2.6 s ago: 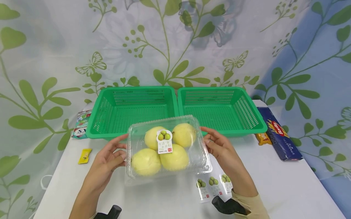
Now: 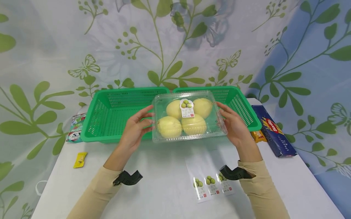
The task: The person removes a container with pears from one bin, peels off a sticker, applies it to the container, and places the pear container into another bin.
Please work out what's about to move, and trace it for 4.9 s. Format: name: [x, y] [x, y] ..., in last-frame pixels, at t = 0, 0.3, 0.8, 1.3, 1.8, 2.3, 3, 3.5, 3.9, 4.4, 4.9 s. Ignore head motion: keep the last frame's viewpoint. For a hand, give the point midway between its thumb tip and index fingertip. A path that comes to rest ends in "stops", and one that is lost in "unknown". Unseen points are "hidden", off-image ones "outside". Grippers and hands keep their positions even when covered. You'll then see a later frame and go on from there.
clear plastic container of pears: [188, 117] [190, 114] [193, 111] [196, 110] [200, 109] [201, 107] [205, 105] [206, 105] [209, 105] stops
left hand: [155, 114] [157, 109] [161, 106] [164, 106] [168, 104] [171, 102] [175, 101] [177, 100] [179, 100] [181, 100] [184, 101]
right hand: [220, 105] [222, 102] [225, 100] [228, 99] [231, 98] [233, 97] [236, 94] stops

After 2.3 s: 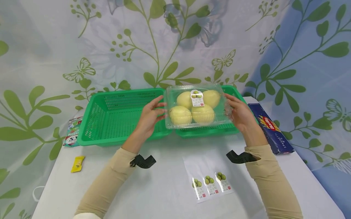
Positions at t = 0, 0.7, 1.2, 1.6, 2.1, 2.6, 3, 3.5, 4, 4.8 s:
clear plastic container of pears: [197, 107] [201, 105] [202, 105] [205, 104] [205, 105] [206, 106] [207, 108] [208, 110] [208, 111] [208, 114]
left hand: [166, 103] [171, 101] [173, 101] [175, 100] [177, 100] [180, 101] [182, 103] [185, 105] [188, 106] [192, 108]
right hand: [229, 96] [232, 93] [232, 93] [234, 93] [233, 94] [233, 95] [234, 97] [234, 99] [233, 101] [234, 103]

